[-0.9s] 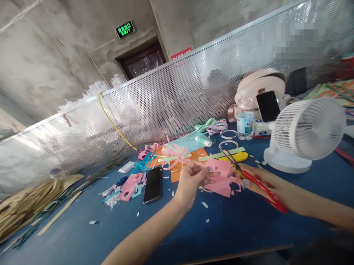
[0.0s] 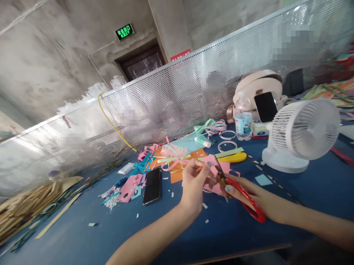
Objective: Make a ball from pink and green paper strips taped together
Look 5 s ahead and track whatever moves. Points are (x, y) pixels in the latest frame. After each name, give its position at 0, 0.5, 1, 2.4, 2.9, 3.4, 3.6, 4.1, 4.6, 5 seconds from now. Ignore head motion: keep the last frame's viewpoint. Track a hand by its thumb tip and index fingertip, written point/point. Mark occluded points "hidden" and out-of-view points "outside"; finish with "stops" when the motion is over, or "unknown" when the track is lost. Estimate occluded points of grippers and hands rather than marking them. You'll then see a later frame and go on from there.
red and yellow scissors: (238, 190) (237, 186) (234, 185) hidden hidden (289, 183) stops
small pink paper piece: hidden hidden hidden (191, 176) (184, 178) (182, 180) (184, 183) (183, 178) (193, 178) (195, 171)
left hand: (212, 163)/(203, 169) (211, 163)/(204, 169) (213, 161)/(205, 168) (190, 173)/(189, 182) (185, 178)/(183, 187) (183, 180)/(181, 189) (184, 182)/(183, 191) (182, 180)/(183, 185) (166, 169)/(173, 161) (176, 157)/(177, 159)
right hand: (226, 189)/(213, 181) (226, 183)/(218, 184) (215, 185)/(214, 186) unknown

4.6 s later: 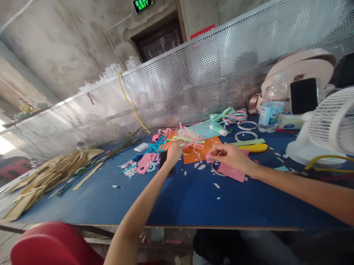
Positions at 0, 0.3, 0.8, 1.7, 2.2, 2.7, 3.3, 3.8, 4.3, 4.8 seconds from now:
small pink paper piece: (210, 158) (213, 152) (214, 147) (220, 144) (208, 120) (204, 98) (200, 102) (198, 105) (197, 107) (196, 108)
pink and green paper strip ball: (189, 138) (192, 138) (193, 137) (201, 139) (198, 133) (202, 120) (205, 126) (204, 127) stops
left hand: (180, 149)/(187, 143) (190, 140)/(190, 142) (191, 140)/(192, 143) (199, 142)/(196, 147) (192, 133)/(194, 132) (200, 119)/(198, 115) (203, 120)/(202, 117) (199, 120)/(199, 120) stops
right hand: (209, 157)/(209, 158) (215, 149)/(209, 147) (213, 150)/(209, 144) (219, 141)/(217, 141) (213, 118)/(206, 114) (208, 94)/(206, 95) (205, 100)/(203, 103) (202, 102)/(202, 104) (202, 105)/(200, 107) (202, 105)/(198, 107)

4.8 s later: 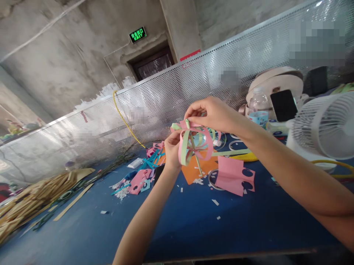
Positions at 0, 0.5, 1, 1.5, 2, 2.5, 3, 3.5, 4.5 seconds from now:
small pink paper piece: (184, 124) (183, 124) (191, 119) (186, 123) (191, 119) (188, 120) (185, 121) (190, 117) (184, 121)
pink and green paper strip ball: (194, 143) (195, 144) (195, 144) (196, 145) (191, 142) (191, 142) (184, 141) (187, 139) (184, 144)
left hand: (188, 134)/(188, 132) (189, 134)/(188, 133) (189, 135)/(188, 133) (189, 135)/(189, 134) (189, 134)/(187, 132) (187, 134)/(186, 132) (185, 132)/(184, 131) (182, 134)/(190, 128) (182, 121)/(184, 117)
right hand: (189, 120)/(186, 122) (191, 123)/(183, 125) (188, 126)/(177, 123) (189, 125)/(177, 122) (182, 130)/(176, 122) (187, 127)/(179, 117) (184, 123)/(184, 116) (189, 118)/(189, 115) (185, 124)/(183, 119)

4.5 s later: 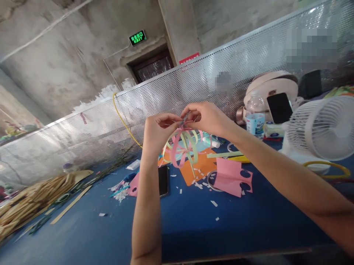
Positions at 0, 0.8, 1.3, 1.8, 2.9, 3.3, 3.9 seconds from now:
left hand: (181, 123)/(183, 120) (180, 128)/(177, 117) (180, 131)/(180, 119) (180, 130)/(180, 119) (177, 123)/(179, 121) (179, 127)/(181, 121) (183, 126)/(178, 124)
right hand: (184, 126)/(182, 121) (186, 124)/(182, 119) (185, 125)/(181, 119) (185, 125)/(182, 120) (187, 121)/(178, 117) (188, 118)/(181, 116) (185, 125)/(183, 126)

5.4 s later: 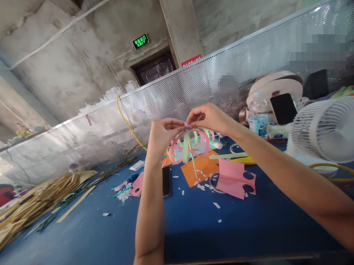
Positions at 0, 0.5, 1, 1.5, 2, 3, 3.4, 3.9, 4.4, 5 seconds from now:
pink paper sheet with round cutouts: (236, 179) (236, 179) (236, 179) (236, 179) (236, 179) (236, 179) (236, 179) (236, 179) (232, 182) (221, 142)
right hand: (188, 127)/(188, 126) (188, 126)/(188, 127) (188, 128)/(188, 129) (189, 128)/(190, 129) (190, 128)/(191, 129) (192, 127)/(192, 128) (191, 127)/(193, 129) (217, 145)/(217, 145) (213, 163)/(215, 166) unknown

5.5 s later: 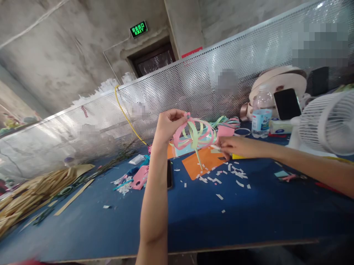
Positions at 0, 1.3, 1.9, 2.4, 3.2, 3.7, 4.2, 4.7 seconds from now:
small pink paper piece: (188, 116) (186, 118) (178, 115) (190, 115) (190, 112) stops
thin white tape roll: (219, 149) (187, 114) (188, 108) (193, 98) (193, 94) stops
left hand: (191, 117)/(189, 117) (189, 118)/(187, 119) (182, 117)/(181, 118) (189, 121)/(190, 121) (190, 121)/(194, 123) (191, 120)/(195, 120) stops
right hand: (220, 150)/(220, 152) (190, 124)/(190, 129) (192, 117)/(188, 120) (196, 109)/(184, 93) (190, 106)/(186, 108) (192, 106)/(183, 104) (192, 106)/(195, 111) (190, 107)/(180, 101)

